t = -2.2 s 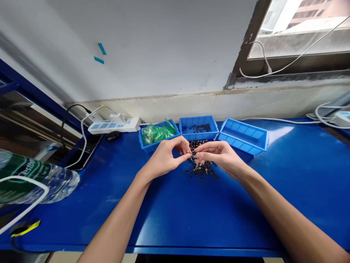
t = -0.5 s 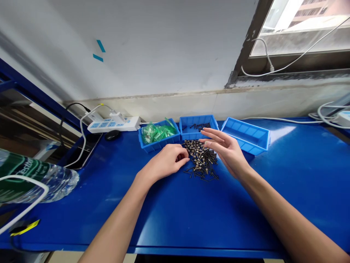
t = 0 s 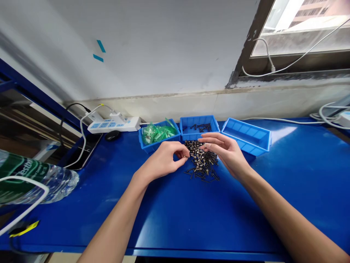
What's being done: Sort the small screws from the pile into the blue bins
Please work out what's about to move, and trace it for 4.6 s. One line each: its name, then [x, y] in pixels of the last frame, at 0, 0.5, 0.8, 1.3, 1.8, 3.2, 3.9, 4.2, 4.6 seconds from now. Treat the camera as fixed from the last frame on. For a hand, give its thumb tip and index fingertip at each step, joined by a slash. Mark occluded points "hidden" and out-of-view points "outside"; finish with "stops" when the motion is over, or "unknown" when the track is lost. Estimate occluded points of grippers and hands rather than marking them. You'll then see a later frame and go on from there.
small black screw: [188, 156] [193, 156] [196, 157] hidden hidden hidden hidden hidden hidden
left hand: [186, 158]/[189, 160] [192, 159]/[187, 148] [192, 160]/[192, 151] [186, 161]/[187, 166] [189, 162]/[194, 163] [188, 160]/[189, 163] [192, 159]/[192, 158] [191, 165]/[192, 167] [188, 160]/[189, 164]
right hand: [204, 145]/[201, 138] [195, 158]/[191, 156] [195, 155]/[196, 157] [235, 125]/[231, 124] [212, 136]/[211, 141] [205, 145]/[202, 137] [201, 148]/[198, 148] [206, 144]/[202, 128] [201, 148]/[197, 143]

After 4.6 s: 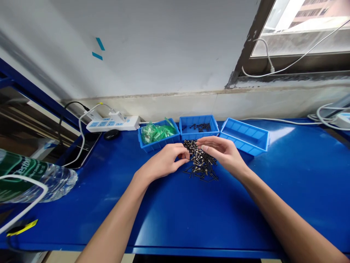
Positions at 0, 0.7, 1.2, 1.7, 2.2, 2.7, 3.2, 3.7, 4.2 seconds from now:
left hand: [188, 159]/[188, 164] [187, 176]/[186, 173] [186, 156]/[187, 157] [190, 157]/[188, 155] [182, 162]/[180, 166] [192, 154]/[192, 154] [188, 177]/[185, 176] [189, 155]/[191, 157] [192, 166]/[191, 168]
right hand: [201, 148]/[196, 143] [204, 142]/[202, 130] [199, 149]/[195, 146] [193, 160]/[191, 156] [205, 141]/[204, 132] [194, 160]/[194, 155] [202, 145]/[204, 122] [195, 158]/[190, 154] [206, 144]/[204, 126]

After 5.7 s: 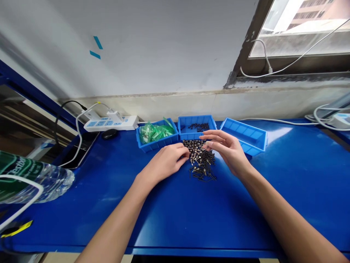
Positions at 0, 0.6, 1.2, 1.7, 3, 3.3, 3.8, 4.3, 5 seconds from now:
pile of small black screws: [200, 159] [200, 159] [200, 159] [200, 159] [200, 159] [200, 159] [199, 155] [196, 151] [197, 150]
left hand: [186, 158]/[187, 161] [184, 160]/[185, 164] [185, 152]/[186, 153] [189, 159]/[191, 155] [189, 159]/[188, 158] [191, 174]/[192, 173] [203, 182]/[197, 171] [191, 169]/[186, 160] [194, 173]/[190, 165]
right hand: [205, 143]/[203, 135] [204, 145]/[201, 137] [195, 155]/[192, 149] [196, 152]/[195, 150] [197, 150]/[194, 139] [202, 150]/[199, 141] [209, 176]/[207, 167] [204, 146]/[206, 147] [223, 155]/[217, 155]

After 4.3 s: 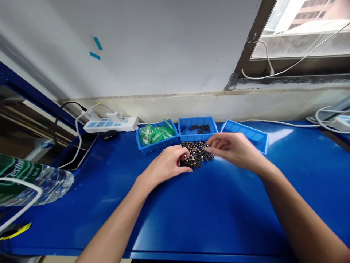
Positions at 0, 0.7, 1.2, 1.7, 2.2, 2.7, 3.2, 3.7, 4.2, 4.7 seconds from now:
small black and silver screw: hidden hidden hidden hidden hidden hidden [224, 155] [228, 151] [233, 145] [239, 139]
left hand: [191, 172]/[186, 162] [194, 176]/[191, 167] [197, 177]/[192, 169] [194, 185]/[190, 178] [197, 174]/[194, 173] [198, 171]/[194, 171] [198, 170]/[194, 170] [198, 161]/[199, 160] stops
right hand: [204, 149]/[207, 149] [224, 157]/[217, 157] [221, 157]/[218, 159] [213, 131]/[211, 126] [226, 152]/[221, 154] [228, 152]/[226, 154] [227, 156]/[221, 158] [232, 137]/[228, 130] [229, 142]/[222, 137] [216, 150]/[210, 149]

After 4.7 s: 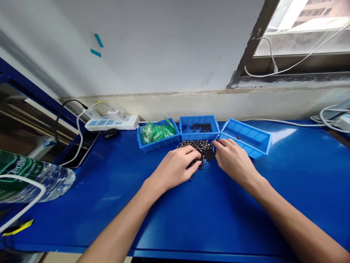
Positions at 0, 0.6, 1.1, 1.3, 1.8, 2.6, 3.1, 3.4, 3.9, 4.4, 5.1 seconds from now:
small black and silver screw: hidden hidden hidden hidden hidden hidden [217, 149] [223, 142] [234, 130] stops
left hand: [199, 162]/[200, 161] [200, 163]/[200, 161] [198, 161]/[199, 162] [198, 161]/[198, 162] [198, 160]/[201, 158] [191, 157]/[195, 155] [195, 166]/[194, 167] [190, 180]/[188, 180] [187, 163]/[189, 168] [189, 162]/[191, 165] [180, 167]/[181, 169]
right hand: [218, 149]/[211, 148] [222, 149]/[216, 146] [219, 150]/[209, 147] [218, 151]/[210, 150] [214, 151]/[214, 148] [218, 150]/[210, 149] [216, 152]/[216, 149] [240, 132]/[236, 127] [205, 164]/[200, 162] [200, 166]/[198, 157] [204, 133]/[202, 132]

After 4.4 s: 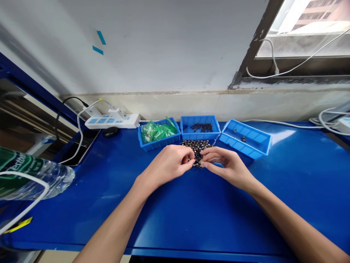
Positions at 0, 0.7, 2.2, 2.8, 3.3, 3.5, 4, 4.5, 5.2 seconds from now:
left hand: [190, 161]/[192, 165] [181, 166]/[181, 168] [186, 157]/[190, 158] [183, 162]/[185, 165] [181, 160]/[183, 163] [181, 159]/[182, 163] [181, 161]/[183, 165] [185, 162]/[187, 166] [181, 159]/[185, 162]
right hand: [201, 165]/[199, 157] [206, 133]/[203, 132] [193, 159]/[191, 156] [196, 164]/[189, 165] [197, 162]/[189, 159] [196, 163]/[187, 163] [197, 155]/[192, 153] [199, 149]/[198, 148] [217, 141]/[213, 139]

